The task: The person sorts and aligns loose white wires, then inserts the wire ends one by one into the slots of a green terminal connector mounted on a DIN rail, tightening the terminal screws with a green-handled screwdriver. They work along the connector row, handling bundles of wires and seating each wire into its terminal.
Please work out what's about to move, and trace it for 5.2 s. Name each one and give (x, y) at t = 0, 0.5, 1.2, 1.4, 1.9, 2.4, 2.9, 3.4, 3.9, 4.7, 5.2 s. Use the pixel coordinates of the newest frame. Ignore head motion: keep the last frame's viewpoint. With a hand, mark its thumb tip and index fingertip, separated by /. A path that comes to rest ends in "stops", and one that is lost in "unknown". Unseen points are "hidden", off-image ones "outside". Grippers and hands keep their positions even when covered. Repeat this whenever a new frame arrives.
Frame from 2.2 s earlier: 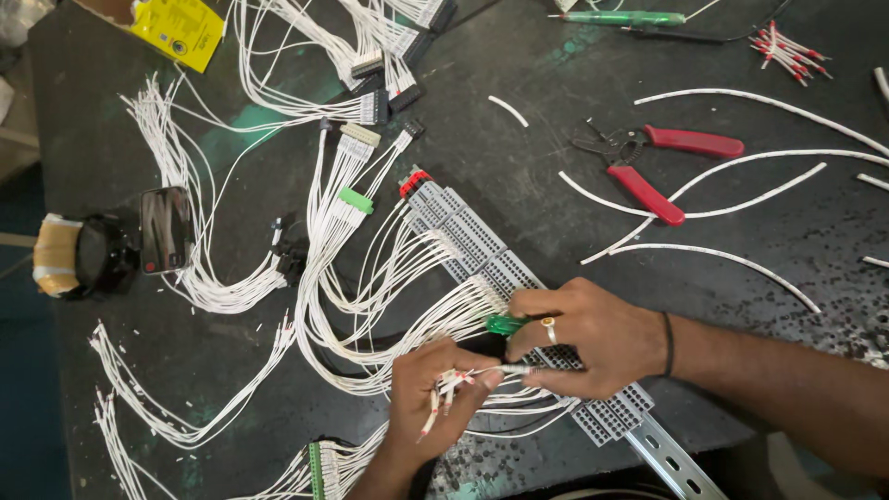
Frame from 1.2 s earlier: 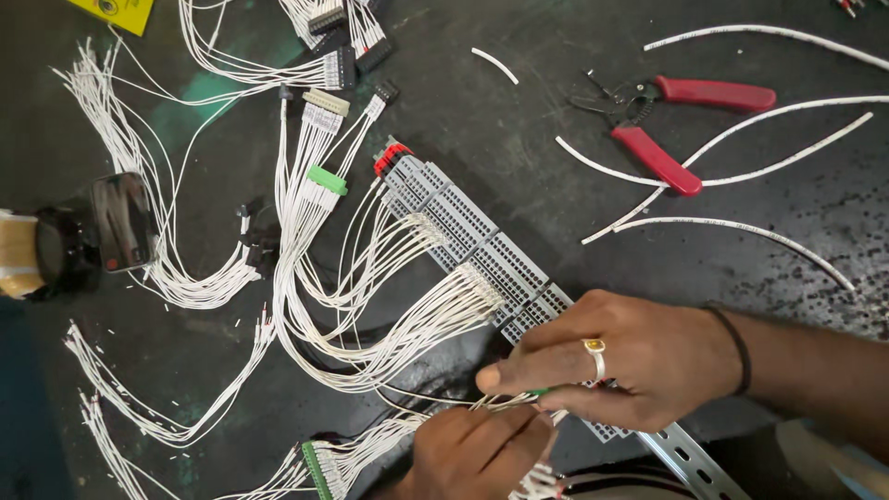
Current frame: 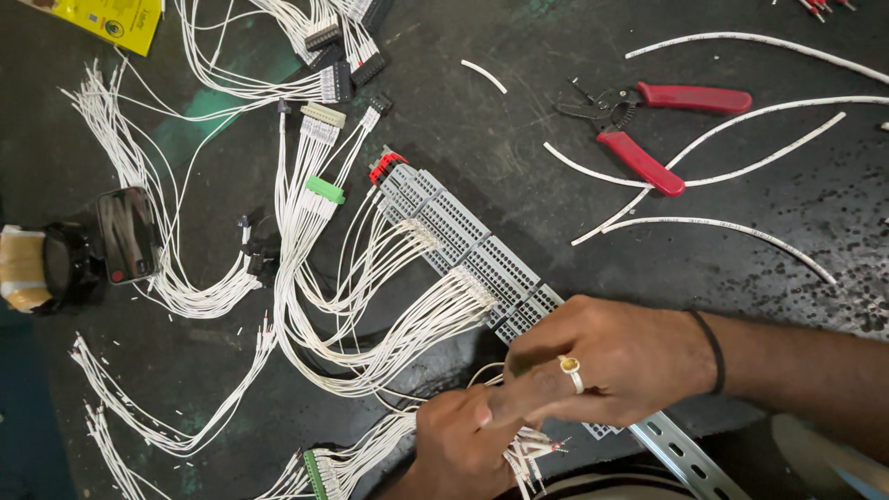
green-handled screwdriver: hidden (558, 397) (491, 307) (489, 325) (491, 311) (516, 272) (486, 321) (487, 335) (499, 272) (503, 251) (476, 331)
white wire bundle with long green connector: (469, 431) (468, 427) (452, 407) (447, 405) (452, 396) (453, 393) (462, 391) (464, 391) (437, 391) (458, 394) (458, 384)
left hand: (542, 426)/(531, 400) (544, 434)/(527, 398) (464, 398)/(472, 372) (473, 387)/(479, 367) (468, 388)/(474, 359) (477, 365)/(471, 353) (487, 375)/(484, 359) (491, 367)/(491, 346) (445, 376)/(460, 355) (479, 357)/(470, 355) (484, 357)/(481, 338)
right hand: (548, 420)/(495, 414) (572, 435)/(535, 430) (541, 342)/(517, 340) (534, 378)/(518, 362) (515, 366)/(504, 346) (525, 299)/(494, 259) (497, 335)/(462, 301) (495, 364)/(454, 366) (539, 302)/(512, 306) (520, 292)/(482, 286) (492, 333)/(455, 309)

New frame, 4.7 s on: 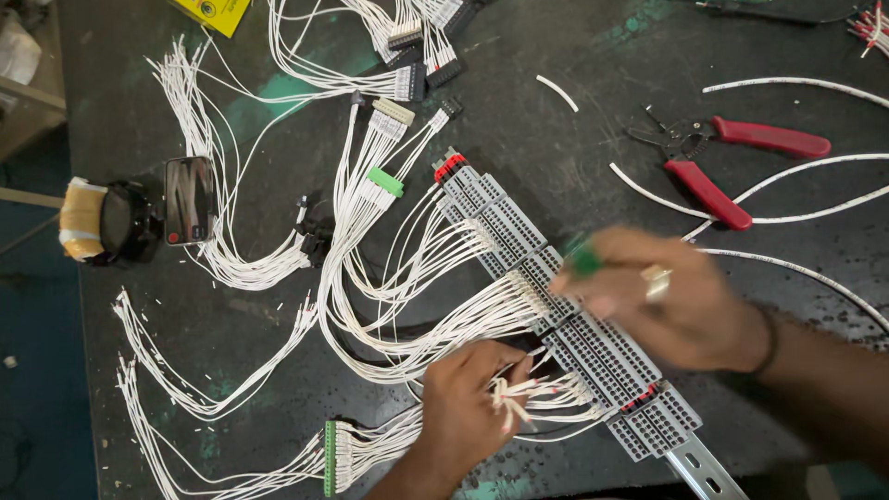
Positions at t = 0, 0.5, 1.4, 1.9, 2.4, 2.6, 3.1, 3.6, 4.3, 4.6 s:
green-handled screwdriver: (581, 260) (538, 336) (549, 333) (630, 261) (542, 325) (546, 325) (583, 277) (552, 330) (534, 414) (558, 349)
left hand: (527, 364)/(519, 360) (530, 365)/(531, 345) (534, 374)/(532, 355) (512, 386)/(515, 363) (536, 384)/(529, 369) (535, 381)/(528, 363) (541, 375)/(533, 364) (545, 377)/(538, 364) (555, 388)/(527, 381) (546, 382)/(537, 373)
right hand: (590, 303)/(556, 291) (551, 340)/(524, 310) (559, 361)/(526, 355) (617, 302)/(620, 282) (565, 382)/(561, 363) (570, 373)/(561, 359) (593, 315)/(563, 307) (557, 346)/(535, 305) (541, 410)/(489, 434) (566, 382)/(541, 379)

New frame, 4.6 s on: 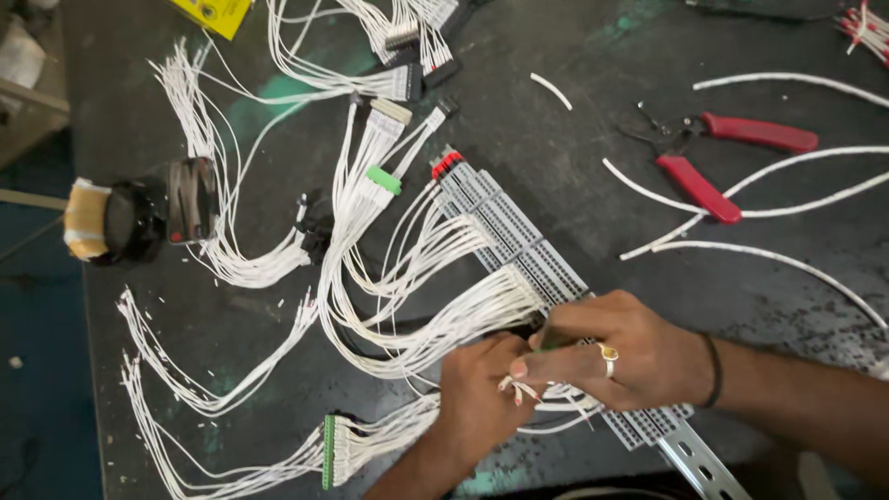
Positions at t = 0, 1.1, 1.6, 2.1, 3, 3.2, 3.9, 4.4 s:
green-handled screwdriver: (550, 337) (545, 307) (551, 302) (568, 319) (553, 332) (568, 349) (548, 319) (549, 322)
white wire bundle with long green connector: (510, 389) (485, 383) (487, 392) (508, 403) (508, 398) (514, 399) (493, 394) (507, 391)
right hand: (558, 369)/(533, 365) (563, 360)/(555, 340) (577, 355)/(554, 337) (575, 341)/(561, 287) (561, 372)/(539, 339) (572, 393)/(549, 376) (590, 352)/(575, 347) (574, 371)/(568, 354)

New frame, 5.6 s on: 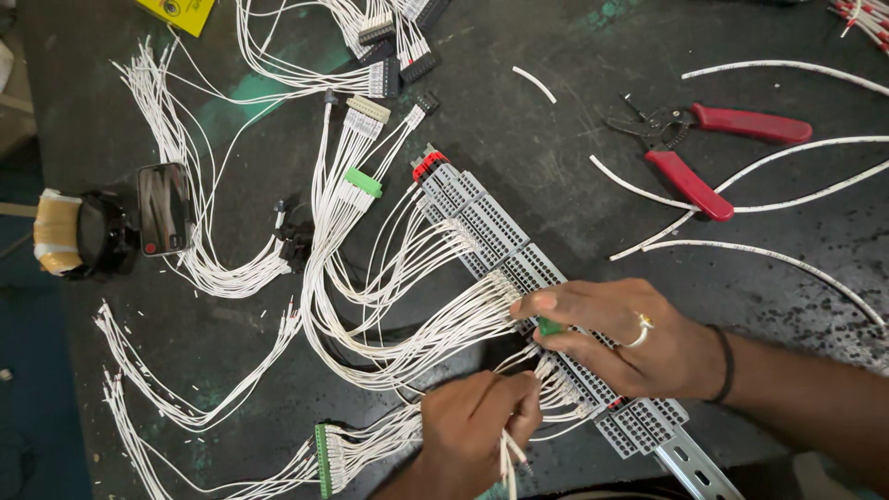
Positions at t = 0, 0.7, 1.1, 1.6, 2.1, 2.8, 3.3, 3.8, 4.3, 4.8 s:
green-handled screwdriver: (550, 326) (540, 344) (534, 354) (579, 251) (530, 318) (521, 335) (533, 303) (532, 305) (564, 285) (576, 329)
white wire bundle with long green connector: (493, 414) (496, 406) (497, 415) (474, 412) (486, 405) (496, 405) (476, 402) (473, 402) (482, 409) (490, 413)
left hand: (526, 391)/(526, 379) (523, 376)/(519, 365) (523, 394)/(528, 385) (476, 378)/(490, 373) (503, 375)/(509, 367) (512, 380)/(523, 357) (503, 366)/(490, 361) (506, 370)/(499, 354) (546, 443)/(542, 428) (555, 431)/(551, 420)
right hand: (552, 345)/(542, 297) (522, 384)/(487, 384) (529, 389)/(498, 381) (577, 297)/(561, 274) (550, 376)/(531, 353) (524, 399)/(520, 374) (541, 379)/(533, 342) (545, 358)/(536, 343) (578, 335)/(542, 325) (559, 413)/(525, 394)

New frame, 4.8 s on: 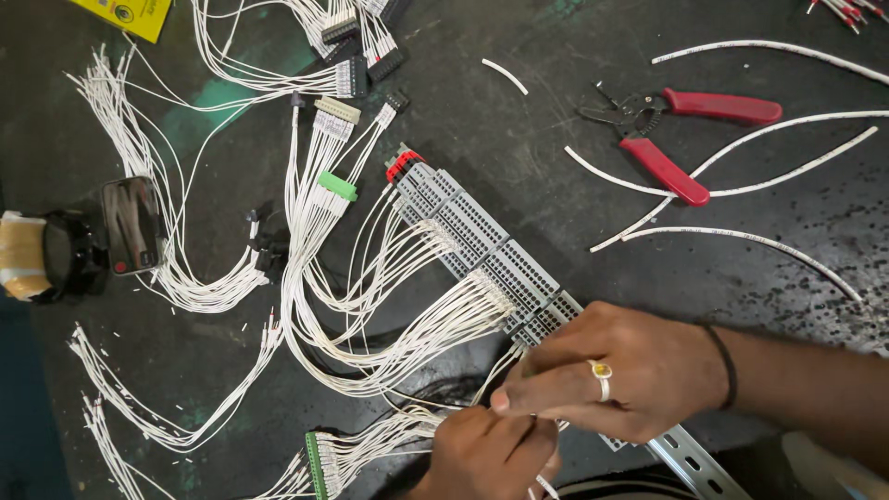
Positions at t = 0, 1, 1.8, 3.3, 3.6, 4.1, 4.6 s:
green-handled screwdriver: (559, 325) (587, 404) (739, 399) (568, 251) (511, 318) (510, 341) (506, 343)
white wire bundle with long green connector: (479, 414) (498, 399) (492, 413) (480, 399) (478, 397) (475, 408) (493, 407)
left hand: (545, 428)/(541, 417) (566, 433)/(554, 403) (538, 447)/(545, 426) (498, 365)/(489, 360) (504, 365)/(495, 355) (507, 363)/(501, 352) (507, 371)/(492, 358)
right hand: (547, 412)/(509, 397) (581, 450)/(571, 445) (573, 375)/(571, 382) (560, 302)/(534, 287) (519, 328)/(503, 287) (523, 356)/(480, 357) (515, 375)/(472, 377)

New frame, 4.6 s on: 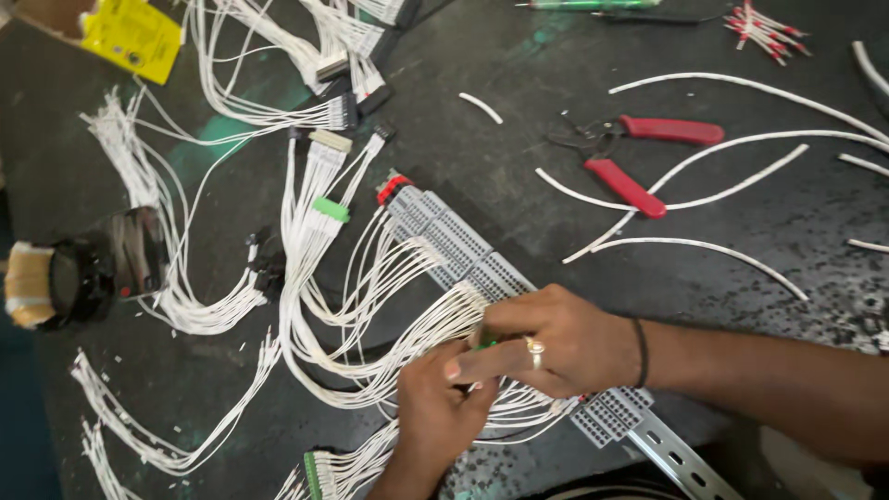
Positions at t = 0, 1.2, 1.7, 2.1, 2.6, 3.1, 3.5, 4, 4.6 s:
green-handled screwdriver: (485, 340) (517, 359) (501, 323) (504, 315) (505, 335) (510, 329) (500, 338) (497, 376) (494, 424)
white wire bundle with long green connector: (479, 407) (469, 419) (458, 406) (460, 406) (471, 404) (471, 396) (470, 397) (471, 401) (451, 409)
left hand: (492, 373)/(477, 361) (506, 396)/(497, 379) (487, 381)/(484, 365) (483, 373)/(474, 364) (499, 387)/(489, 381) (520, 406)/(513, 396) (513, 397)/(506, 386) (512, 392)/(504, 383) (517, 394)/(499, 393)
right hand: (495, 370)/(454, 371) (533, 419)/(511, 384) (517, 371)/(503, 353) (515, 365)/(496, 344) (527, 381)/(520, 363) (520, 352)/(483, 305) (502, 364)/(487, 315) (522, 365)/(480, 329) (528, 383)/(479, 373)

